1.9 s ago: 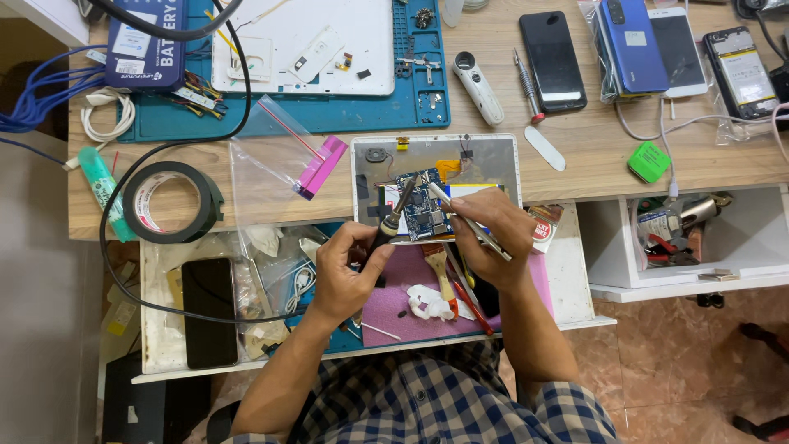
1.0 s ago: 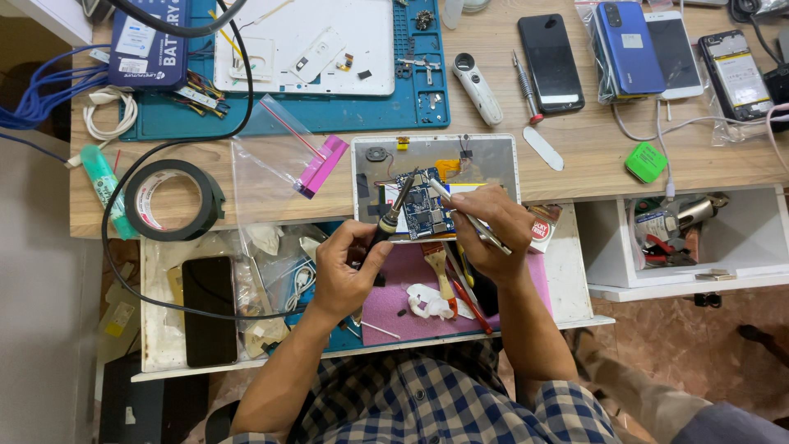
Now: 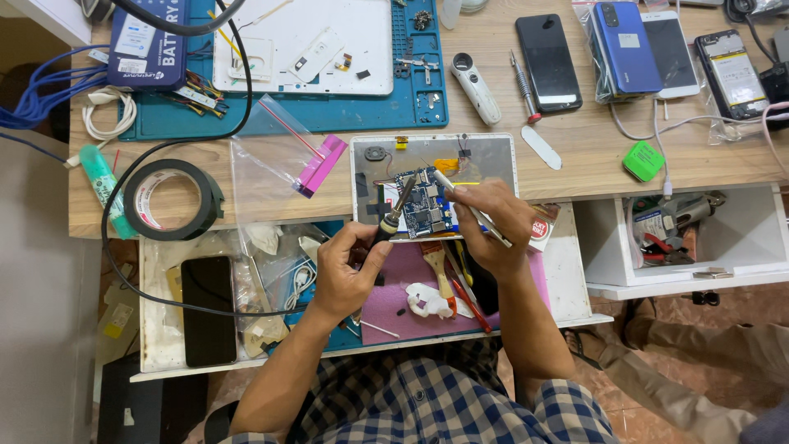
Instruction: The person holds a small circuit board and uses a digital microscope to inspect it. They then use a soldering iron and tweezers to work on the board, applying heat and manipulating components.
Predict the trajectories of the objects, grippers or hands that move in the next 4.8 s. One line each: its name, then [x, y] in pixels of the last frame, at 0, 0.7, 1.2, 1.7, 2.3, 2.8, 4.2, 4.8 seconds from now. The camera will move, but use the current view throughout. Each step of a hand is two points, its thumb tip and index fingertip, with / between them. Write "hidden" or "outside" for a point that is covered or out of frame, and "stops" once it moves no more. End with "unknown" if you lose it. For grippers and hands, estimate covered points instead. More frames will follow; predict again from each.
black corded soldering iron: [387, 227] [386, 227] [388, 228] [389, 229] [388, 229] [376, 228] [362, 203] [419, 200]
slim silver craft knife: [472, 208] [471, 215] [473, 213] [479, 205] [470, 208] [616, 183] [573, 140] [573, 140]
left hand: [386, 241]/[383, 235] [384, 242]/[383, 237] [383, 241]/[385, 238] [381, 240]/[389, 239] [374, 238]/[392, 239] [371, 239]/[381, 235] [377, 231]/[368, 202] [432, 248]/[425, 214]
right hand: [449, 205]/[449, 197] [449, 209]/[449, 199] [448, 207]/[450, 198] [455, 200]/[455, 192] [447, 204]/[448, 195] [598, 172]/[607, 167] [462, 303]/[448, 292] [442, 248]/[488, 239]

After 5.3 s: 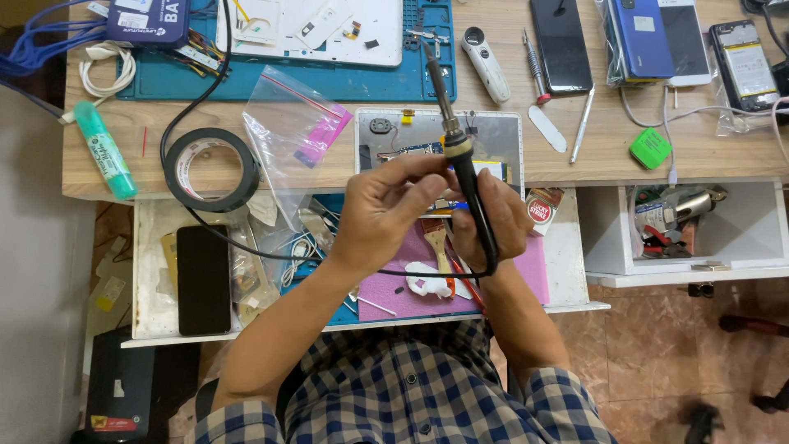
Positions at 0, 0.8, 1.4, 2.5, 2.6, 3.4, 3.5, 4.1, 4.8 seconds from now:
black corded soldering iron: [459, 150] [502, 158] [543, 155] [540, 148] [541, 146] [531, 146] [535, 144] [516, 167] [474, 173]
small blue circuit board: [419, 153] [431, 165] [414, 114] [362, 125] [366, 129] [382, 135] [388, 145] [401, 165] [404, 167]
left hand: [443, 182]/[447, 161] [432, 218]/[430, 123] [406, 161]/[409, 79] [323, 135]/[347, 88] [332, 135]/[346, 94] [378, 154]/[363, 114] [385, 163]/[365, 129] [396, 175]/[393, 136] [399, 173]/[399, 137]
right hand: [457, 217]/[483, 170] [499, 191]/[518, 176] [534, 190]/[566, 165] [536, 180]/[552, 156] [537, 179]/[553, 154] [542, 178]/[550, 150] [539, 176]/[552, 150] [528, 184]/[537, 170] [477, 186]/[490, 170]

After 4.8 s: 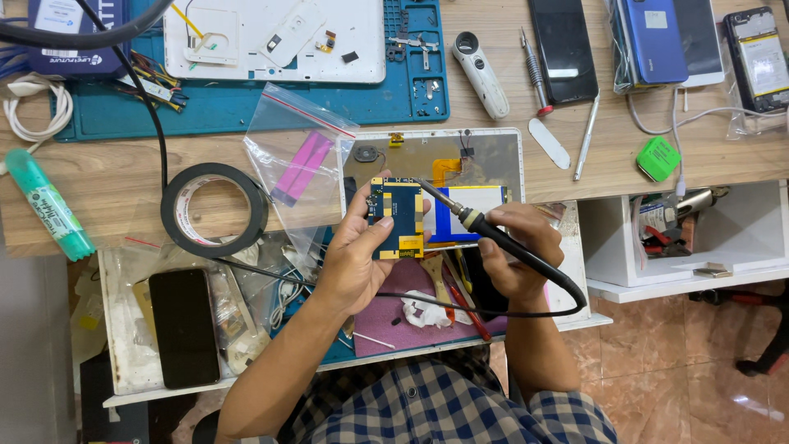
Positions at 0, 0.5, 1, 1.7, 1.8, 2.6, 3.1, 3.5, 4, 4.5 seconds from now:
right hand: [479, 238]/[492, 217] [465, 241]/[474, 225] [464, 238]/[472, 224] [465, 238]/[471, 225] [465, 237]/[471, 224] [467, 239]/[475, 225] [481, 234]/[490, 218] [474, 239]/[482, 225] [469, 239]/[478, 224] [485, 230]/[494, 214]

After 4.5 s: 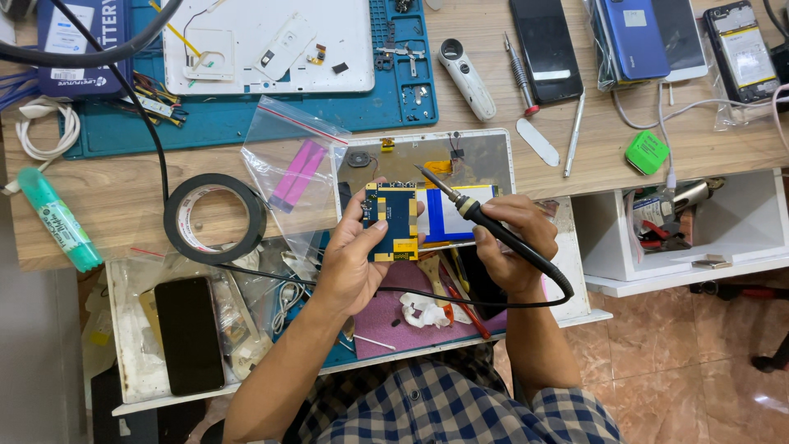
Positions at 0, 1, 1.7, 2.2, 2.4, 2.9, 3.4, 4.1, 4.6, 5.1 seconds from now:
black corded soldering iron: [472, 211] [482, 214] [493, 203] [500, 209] [503, 210] [482, 233] [496, 231] [482, 240] [490, 244] [453, 254]
small blue circuit board: [391, 222] [386, 221] [369, 223] [355, 230] [355, 215] [355, 235] [347, 195] [347, 184] [318, 206] [331, 194]
left hand: [386, 227]/[383, 184] [380, 221]/[377, 180] [370, 220]/[357, 205] [363, 232]/[338, 182] [359, 221]/[332, 185] [331, 199]/[315, 170] [320, 182]/[315, 156] [332, 178]/[307, 140] [309, 186]/[280, 158] [326, 173]/[300, 140]
right hand: [473, 227]/[482, 211] [497, 224]/[495, 205] [513, 212]/[501, 197] [503, 229]/[515, 207] [506, 226]/[518, 207] [494, 255]/[501, 229] [512, 254]/[517, 227] [500, 259]/[498, 236] [512, 263]/[509, 238] [459, 269]/[467, 248]

